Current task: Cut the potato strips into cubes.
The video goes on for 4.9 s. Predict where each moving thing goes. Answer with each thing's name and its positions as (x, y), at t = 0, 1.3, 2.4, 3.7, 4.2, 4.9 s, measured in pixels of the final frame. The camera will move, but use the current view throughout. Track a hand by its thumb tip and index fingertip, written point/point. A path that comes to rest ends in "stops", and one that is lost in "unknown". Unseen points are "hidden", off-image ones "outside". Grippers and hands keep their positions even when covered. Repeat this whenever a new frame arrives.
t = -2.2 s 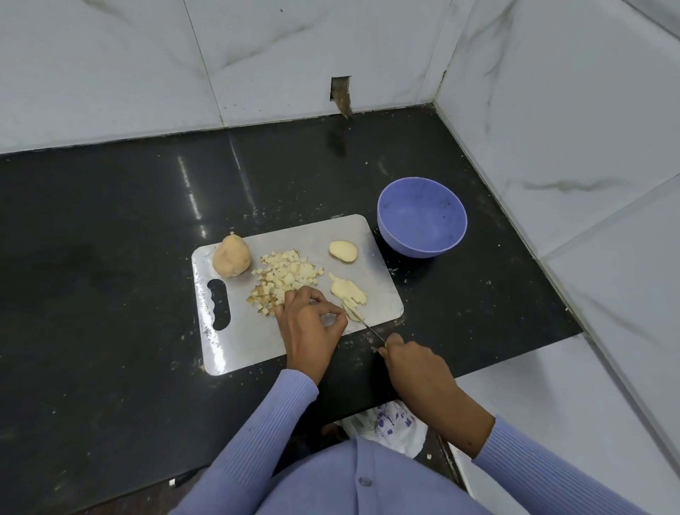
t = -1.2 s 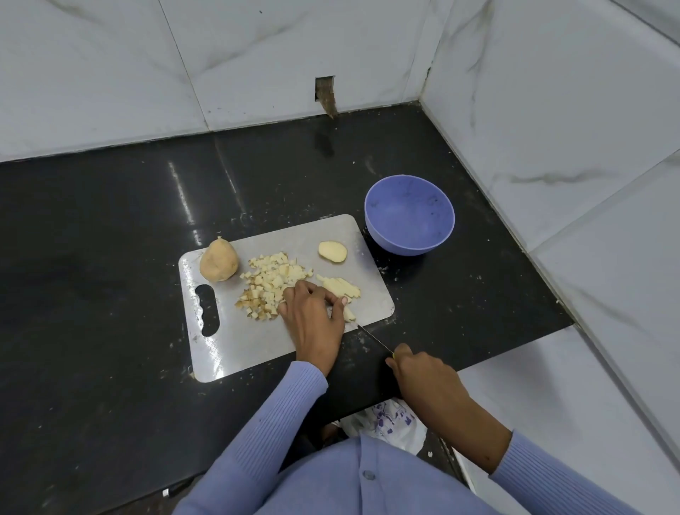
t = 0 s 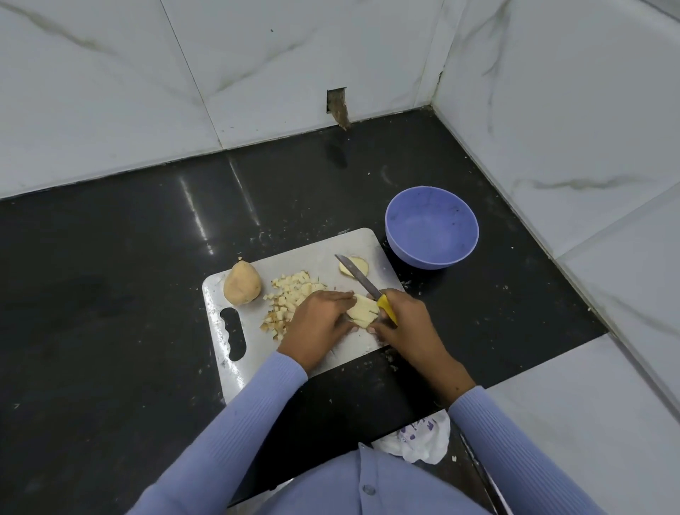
yellow-handled knife: (372, 290) (395, 281) (391, 279) (393, 344) (374, 313) (378, 312)
left hand: (352, 324)/(354, 298) (357, 326)/(357, 308) (360, 322)/(361, 310) (359, 321)/(364, 317) (360, 323)/(361, 314) (361, 326)/(358, 313)
right hand: (369, 329)/(380, 316) (382, 318)/(391, 312) (369, 316)/(387, 313) (395, 356)/(402, 368) (374, 318)/(382, 333) (380, 319)/(389, 340)

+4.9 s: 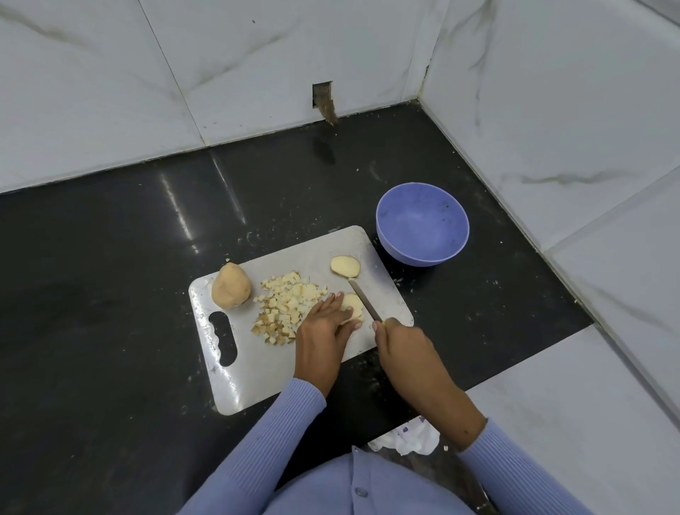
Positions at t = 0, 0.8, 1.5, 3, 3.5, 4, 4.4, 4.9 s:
yellow-handled knife: (372, 311) (384, 347) (359, 315) (354, 315) (367, 340) (380, 342) (352, 326) (371, 353)
left hand: (355, 325)/(351, 313) (353, 324)/(353, 312) (352, 326)/(346, 313) (347, 326)/(344, 322) (343, 326)/(345, 329) (342, 321)/(342, 328) (338, 322)/(337, 325) (338, 321)/(337, 324)
right hand: (374, 319)/(383, 340) (388, 357)/(396, 372) (361, 322)/(370, 341) (355, 321)/(364, 337) (369, 346)/(378, 356) (384, 352)/(392, 373) (356, 331)/(364, 344) (376, 364)/(384, 369)

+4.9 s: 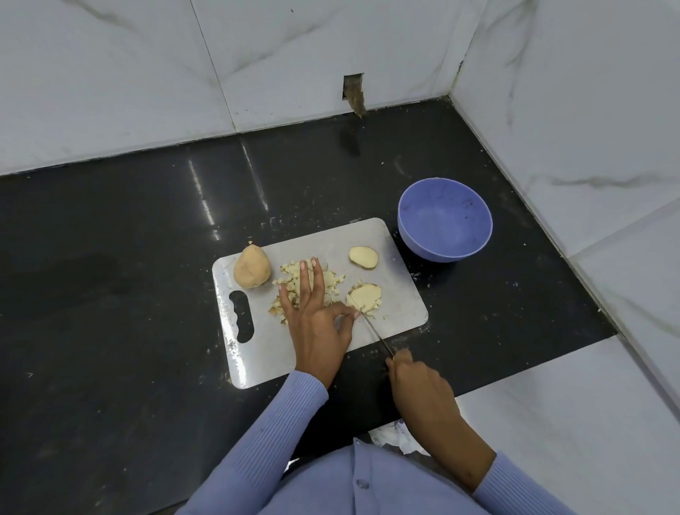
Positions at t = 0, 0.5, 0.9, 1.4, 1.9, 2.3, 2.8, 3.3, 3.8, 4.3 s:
yellow-handled knife: (382, 343) (401, 305) (363, 269) (362, 243) (369, 259) (344, 240) (387, 234) (369, 241) (394, 264) (391, 307)
bunch of pale potato strips: (363, 298) (366, 298) (357, 293) (341, 283) (345, 282) (328, 286) hidden hidden hidden hidden
oval potato slice with skin: (363, 256) (363, 256) (363, 256) (363, 256) (363, 256) (363, 256) (363, 256) (366, 252) (366, 296) (370, 295)
left hand: (352, 309)/(351, 312) (341, 305)/(343, 289) (334, 289)/(332, 288) (338, 303)/(335, 264) (336, 281)/(333, 273) (314, 286)/(319, 272) (345, 292)/(341, 275) (336, 272)/(337, 269) (358, 296)/(359, 283) (373, 312)/(365, 301)
right hand: (387, 354)/(394, 360) (389, 324)/(414, 334) (347, 306)/(368, 286) (365, 270)/(361, 269) (355, 309)/(372, 289) (339, 270)/(342, 268) (383, 256)/(384, 259) (365, 252)/(378, 256) (380, 283)/(396, 292) (392, 313)/(397, 333)

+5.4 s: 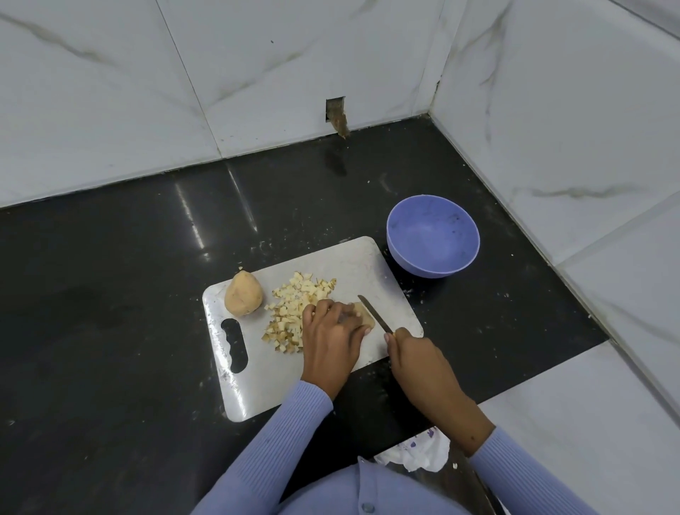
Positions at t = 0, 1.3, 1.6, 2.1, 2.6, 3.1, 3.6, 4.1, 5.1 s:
yellow-handled knife: (382, 324) (373, 323) (393, 350) (373, 325) (383, 345) (382, 330) (373, 334) (378, 339) (423, 342)
oval potato slice with skin: (363, 316) (360, 316) (360, 314) (359, 317) (360, 316) (361, 318) (360, 318) (367, 316) (379, 316)
left hand: (365, 327)/(358, 320) (364, 328)/(355, 326) (362, 327)/(355, 326) (358, 331)/(356, 328) (357, 332)/(355, 327) (355, 334)/(354, 328) (356, 333)/(356, 331) (363, 336)/(363, 338) (364, 320)/(371, 313)
right hand: (386, 331)/(395, 349) (376, 330)/(384, 340) (398, 362)/(408, 369) (375, 330)/(385, 344) (389, 360)/(395, 359) (384, 336)/(397, 357) (375, 345)/(384, 347) (380, 351)/(388, 361) (424, 351)/(440, 378)

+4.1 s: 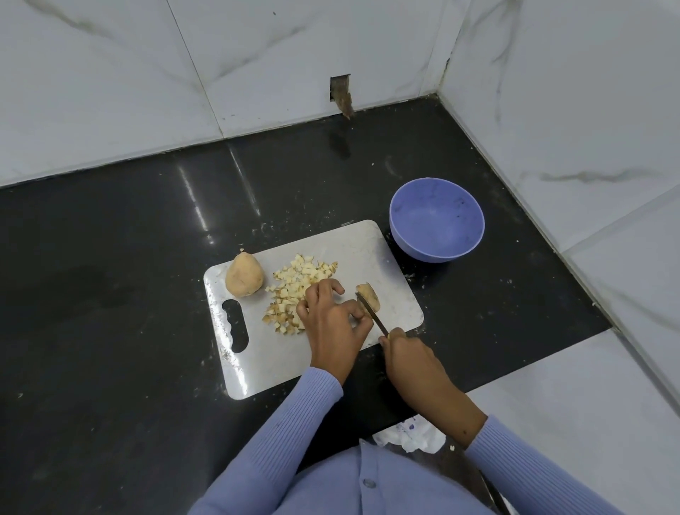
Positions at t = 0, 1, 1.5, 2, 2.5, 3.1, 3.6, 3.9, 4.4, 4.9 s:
yellow-handled knife: (378, 323) (423, 326) (385, 298) (399, 324) (386, 312) (373, 300) (387, 329) (394, 340) (372, 305) (392, 337)
left hand: (363, 319)/(363, 321) (364, 303)/(372, 296) (364, 308)/(366, 305) (366, 305)/(366, 303) (362, 305)/(366, 301) (358, 309)/(359, 299) (361, 306)/(360, 300) (362, 304)/(359, 296) (352, 307)/(355, 303) (351, 306)/(354, 308)
right hand: (380, 334)/(387, 345) (424, 335)/(438, 362) (386, 304)/(392, 323) (403, 334)/(409, 347) (389, 320)/(397, 332) (376, 305)/(384, 323) (391, 337)/(398, 349) (399, 349)/(409, 368) (375, 311)/(382, 325) (397, 347)/(403, 363)

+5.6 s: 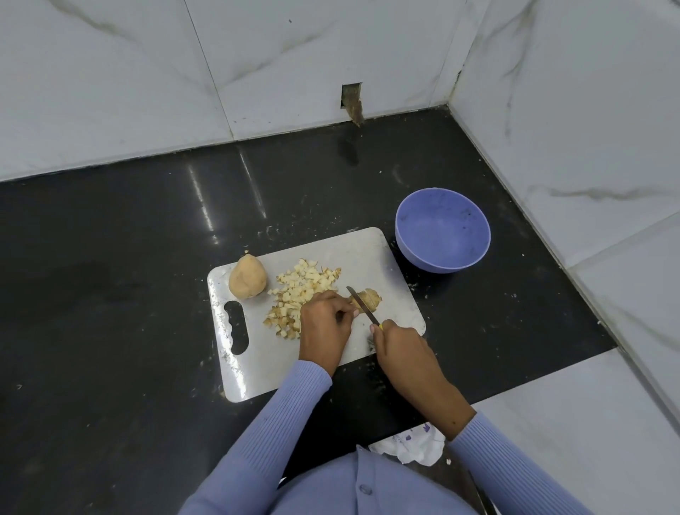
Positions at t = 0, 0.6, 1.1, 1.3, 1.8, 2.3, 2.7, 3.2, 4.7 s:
yellow-handled knife: (370, 314) (391, 347) (369, 320) (368, 320) (386, 344) (363, 276) (339, 256) (371, 272) (335, 243)
oval potato slice with skin: (365, 301) (366, 302) (363, 302) (363, 302) (363, 301) (360, 302) (335, 287) (335, 292) hidden
left hand: (353, 314)/(355, 309) (350, 313)/(354, 314) (345, 317)/(345, 313) (345, 315)/(346, 314) (344, 314)/(344, 314) (320, 303)/(321, 297) (307, 305)/(308, 296) (305, 302)/(308, 292) (266, 297)/(258, 256)
right hand: (371, 322)/(380, 338) (395, 357)/(404, 370) (372, 327)/(381, 339) (371, 327)/(379, 336) (390, 354)/(398, 364) (352, 314)/(372, 293) (340, 278)/(346, 278) (354, 333)/(374, 304) (330, 277)/(326, 273)

